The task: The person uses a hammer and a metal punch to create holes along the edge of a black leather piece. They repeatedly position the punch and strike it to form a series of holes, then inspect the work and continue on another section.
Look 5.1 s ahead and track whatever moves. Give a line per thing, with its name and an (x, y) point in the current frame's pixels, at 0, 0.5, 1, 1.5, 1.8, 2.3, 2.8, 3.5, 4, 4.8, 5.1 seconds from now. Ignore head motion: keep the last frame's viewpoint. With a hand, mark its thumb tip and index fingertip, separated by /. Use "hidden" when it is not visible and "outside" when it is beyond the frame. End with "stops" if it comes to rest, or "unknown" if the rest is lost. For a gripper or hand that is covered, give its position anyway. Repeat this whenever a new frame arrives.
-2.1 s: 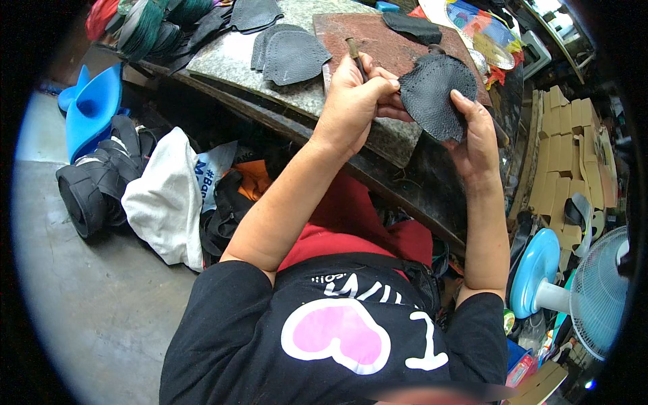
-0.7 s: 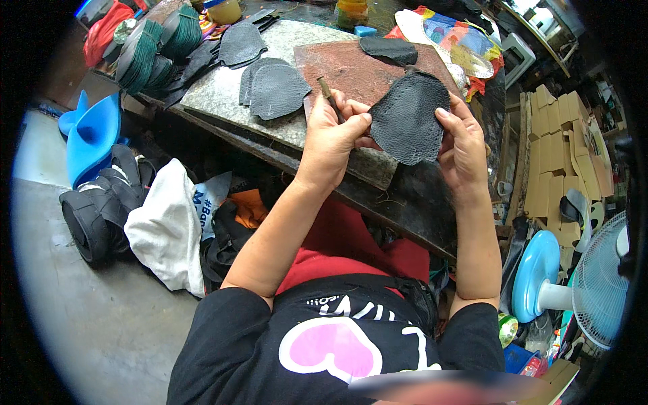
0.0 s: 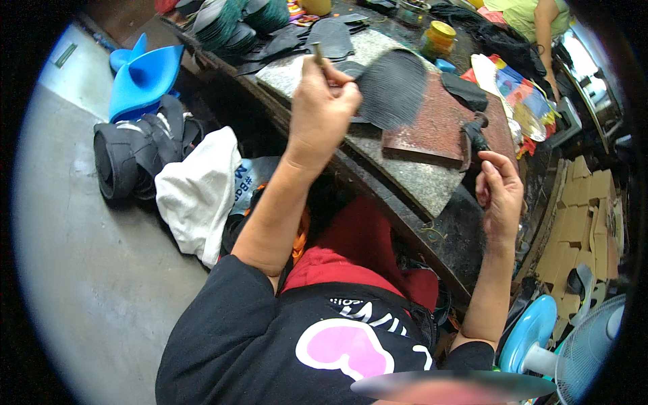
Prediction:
rounded perforated black leather piece: (391, 89) (376, 95) (376, 95) hidden hidden hidden hidden hidden hidden hidden hidden
curled black leather piece: (465, 91) (465, 91) (473, 94) (380, 100) (382, 99) (375, 95) stops
textured black leather piece: hidden hidden hidden hidden hidden hidden (463, 155) (466, 158) (464, 176) (476, 174) (471, 183)
metal punch: (320, 59) (360, 51) (456, 52) (380, 27) (367, 51) (272, 28) (472, 218) (430, 122) (437, 131) stops
left hand: (355, 90)/(339, 79) (370, 79)/(352, 63) (453, 76)/(446, 56) (382, 60)/(373, 40) (373, 74)/(357, 61) (284, 39)/(273, 33) (459, 201)/(462, 191) (459, 162)/(440, 136) (455, 168)/(441, 146) (448, 158)/(439, 142) (453, 162)/(442, 143)
right hand: (486, 163)/(481, 154) (474, 164)/(469, 158) (473, 163)/(468, 158) (477, 166)/(472, 160) (474, 167)/(470, 161) (476, 166)/(471, 160) (494, 158)/(474, 147) (486, 156)/(481, 156) (484, 156)/(479, 154) (499, 154)/(494, 153) (495, 156)/(494, 144)

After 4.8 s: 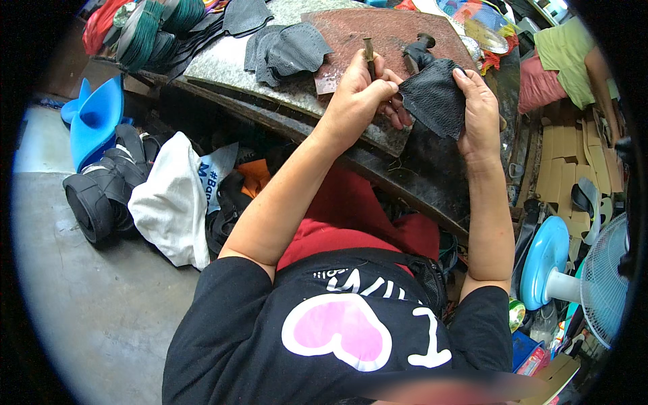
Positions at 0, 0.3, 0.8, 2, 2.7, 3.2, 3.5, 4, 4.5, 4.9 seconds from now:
textured black leather piece: (435, 97) (431, 108) (428, 127) (429, 127) (429, 133) (423, 134) (432, 131) (433, 96) (434, 106) (435, 107)
metal punch: (371, 59) (372, 61) (378, 64) (373, 62) (380, 64) (374, 62) (373, 62) (366, 81) (366, 74) (366, 74)
left hand: (396, 87)/(380, 73) (403, 90)/(384, 73) (406, 97)/(390, 76) (403, 91)/(387, 74) (409, 100)/(392, 77) (401, 96)/(386, 75) (403, 95)/(386, 75) (407, 106)/(378, 90) (402, 100)/(382, 86) (404, 102)/(382, 85)
right hand: (457, 71)/(451, 70) (451, 73)/(447, 61) (431, 91)/(425, 94) (431, 92)/(424, 94) (430, 102)/(424, 100) (430, 102)/(422, 101) (443, 88)/(427, 95) (445, 92)/(437, 58) (437, 102)/(438, 50) (437, 105)/(435, 53)

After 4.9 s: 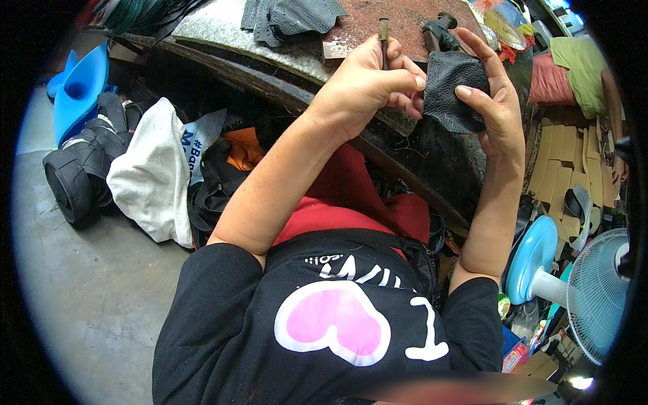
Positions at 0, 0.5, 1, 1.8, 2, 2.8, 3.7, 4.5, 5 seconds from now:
textured black leather piece: (455, 90) (455, 91) (456, 91) (454, 89) (454, 90) (455, 89) (418, 120) (411, 120) (411, 119)
metal punch: (384, 44) (384, 45) (386, 46) (382, 45) (382, 44) (385, 46) (387, 113) (385, 121) (383, 120)
hammer with black-wrapped head: (441, 34) (441, 34) (441, 34) (441, 34) (441, 34) (441, 34) (441, 34) (457, 90) (463, 81)
left hand: (422, 79)/(399, 58) (421, 85)/(400, 60) (423, 88)/(400, 62) (420, 83)/(398, 58) (421, 82)/(398, 59) (423, 87)/(401, 62) (388, 119)/(388, 103) (384, 118)/(378, 111) (384, 118)/(374, 108)
right hand: (459, 88)/(459, 35) (460, 85)/(462, 34) (459, 88)/(463, 35) (455, 86)/(456, 36) (456, 87)/(456, 36) (457, 85)/(457, 36) (471, 73)/(481, 52) (475, 127)/(482, 95) (470, 122)/(479, 87)

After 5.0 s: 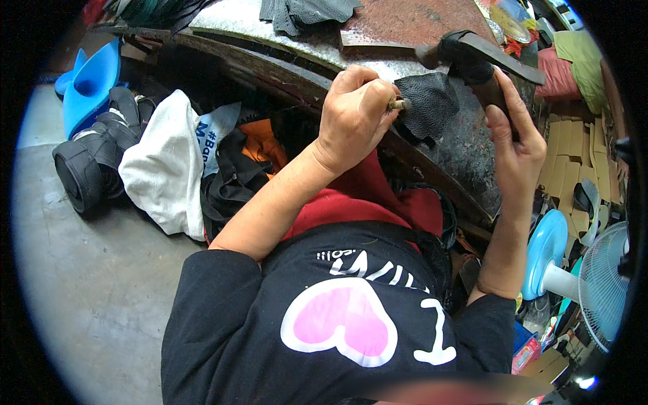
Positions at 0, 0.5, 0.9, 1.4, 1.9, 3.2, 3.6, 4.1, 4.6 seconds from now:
textured black leather piece: (426, 104) (426, 110) (428, 107) (426, 110) (427, 112) (428, 104) (409, 93) (400, 98) (397, 101)
metal punch: (399, 105) (395, 99) (400, 94) (396, 94) (393, 94) (407, 69) (338, 53) (317, 79) (313, 80)
hammer with black-wrapped head: (474, 66) (448, 85) (471, 79) (455, 84) (456, 90) (506, 101) (504, 119) stops
left hand: (400, 105)/(391, 93) (399, 102)/(393, 88) (399, 104)/(395, 90) (396, 99)/(391, 86) (395, 100)/(390, 87) (402, 98)/(405, 72) (381, 88)/(356, 68) (360, 101)/(334, 85) (354, 101)/(329, 86)
right hand: (482, 106)/(488, 73) (472, 117)/(479, 86) (481, 115)/(490, 83) (471, 119)/(477, 90) (470, 122)/(476, 94) (511, 131)/(518, 111) (492, 112)/(496, 105) (467, 99)/(470, 94) (485, 109)/(488, 101)

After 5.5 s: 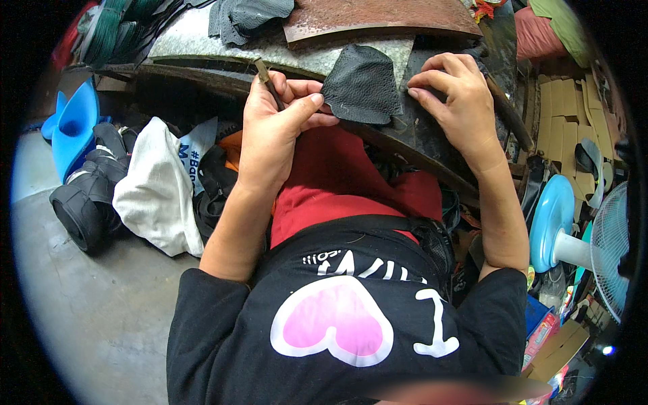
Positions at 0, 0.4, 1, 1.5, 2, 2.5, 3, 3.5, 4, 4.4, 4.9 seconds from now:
textured black leather piece: (361, 85) (363, 86) (385, 85) (394, 110) (400, 116) (395, 122) (395, 124) (396, 124) (394, 126) stops
metal punch: (269, 84) (272, 85) (309, 67) (312, 71) (316, 71) stops
left hand: (316, 95)/(288, 85) (320, 97)/(291, 86) (360, 89)/(331, 71) (357, 94)/(333, 79) (366, 100)/(336, 76) (358, 104)/(332, 83) (354, 95)/(331, 81) (361, 106)/(333, 87) (357, 97)/(333, 84) (363, 98)/(335, 83) (359, 94)/(334, 81)
right hand: (417, 91)/(419, 81) (421, 79)/(426, 72) (414, 65)/(410, 59) (384, 60)/(379, 57) (390, 67)/(387, 63) (389, 73)/(385, 72) unknown

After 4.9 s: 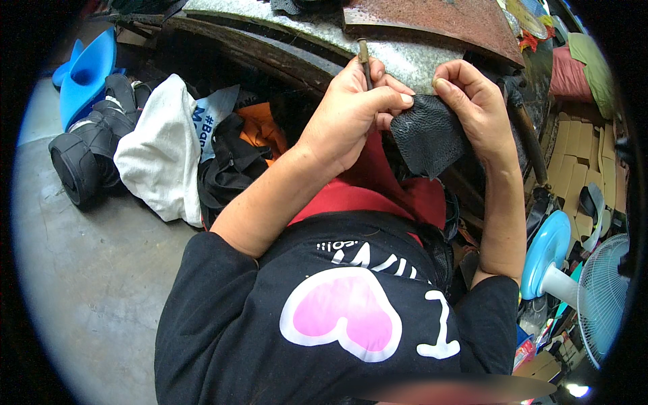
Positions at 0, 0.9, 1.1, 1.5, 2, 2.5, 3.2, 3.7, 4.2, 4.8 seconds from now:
textured black leather piece: (428, 134) (429, 136) (428, 137) (427, 139) (437, 87) (438, 84) (436, 90) stops
metal punch: (366, 64) (374, 69) (374, 70) (376, 65) (359, 46) (371, 55) (367, 63) (369, 69) (371, 70) (368, 65)
left hand: (405, 93)/(382, 74) (411, 109)/(386, 82) (411, 111)/(388, 84) (418, 99)/(391, 81) (413, 79)/(383, 55) (422, 87)/(390, 63) (412, 93)/(384, 74) (416, 102)/(385, 80) stops
right hand: (436, 83)/(431, 80) (436, 83)/(432, 81) (434, 84)/(432, 81) (436, 85)/(434, 81) (505, 70)/(493, 63) (488, 115)/(478, 113) (478, 109)/(469, 101) stops

